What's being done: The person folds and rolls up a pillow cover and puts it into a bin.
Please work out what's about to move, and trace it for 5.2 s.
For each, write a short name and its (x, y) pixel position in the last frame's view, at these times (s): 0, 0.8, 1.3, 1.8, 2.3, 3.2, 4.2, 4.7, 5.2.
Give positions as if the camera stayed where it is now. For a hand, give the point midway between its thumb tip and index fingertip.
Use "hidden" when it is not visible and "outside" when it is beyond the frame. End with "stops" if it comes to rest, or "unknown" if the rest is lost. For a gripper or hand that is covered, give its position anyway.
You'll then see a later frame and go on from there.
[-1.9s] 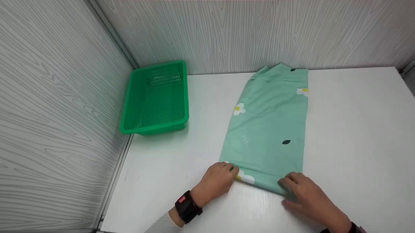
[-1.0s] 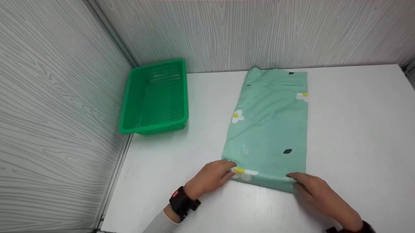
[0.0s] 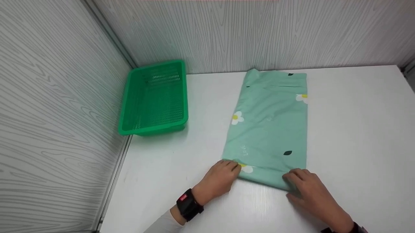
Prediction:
left hand: (233, 167) (234, 165) (237, 169) (239, 165) (237, 158) (245, 159) (244, 156) stops
right hand: (284, 182) (289, 174) (291, 171) (286, 178) (291, 165) (288, 162) (288, 161) (290, 152) (286, 157)

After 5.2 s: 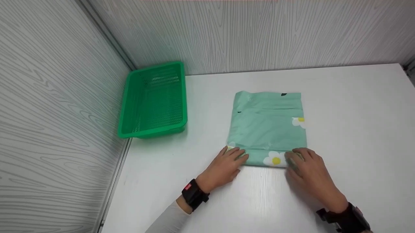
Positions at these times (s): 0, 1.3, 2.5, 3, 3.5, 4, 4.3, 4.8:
mint green floral pillow cover: (268, 130) (266, 138) (267, 139) (267, 137) (268, 142) stops
left hand: (241, 158) (239, 163) (241, 158) (240, 155) (243, 160) (240, 156) (237, 151) (236, 147)
right hand: (286, 159) (288, 165) (291, 156) (290, 161) (294, 161) (293, 159) (292, 154) (291, 151)

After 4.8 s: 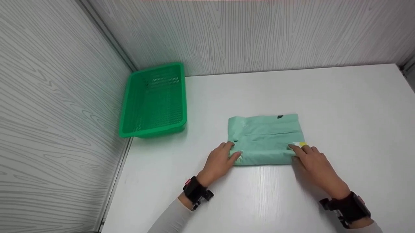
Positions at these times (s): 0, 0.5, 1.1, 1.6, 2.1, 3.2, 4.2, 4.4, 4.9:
mint green floral pillow cover: (266, 140) (268, 145) (270, 144) (271, 148) (271, 152) (271, 149) (270, 154) stops
left hand: (234, 146) (232, 145) (235, 153) (238, 156) (239, 151) (240, 152) (237, 152) (237, 151) (237, 148)
right hand: (289, 149) (292, 152) (294, 152) (291, 162) (296, 157) (295, 146) (294, 154) (293, 152) (291, 147)

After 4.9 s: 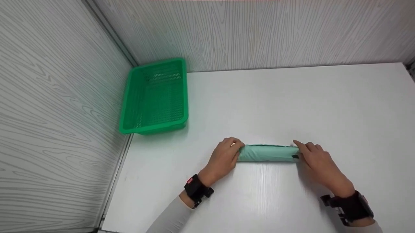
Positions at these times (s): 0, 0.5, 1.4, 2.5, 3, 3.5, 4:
left hand: (239, 146) (242, 151) (249, 144) (249, 148) (254, 157) (252, 162) unknown
right hand: (294, 146) (295, 142) (288, 145) (286, 148) (282, 150) (282, 153) unknown

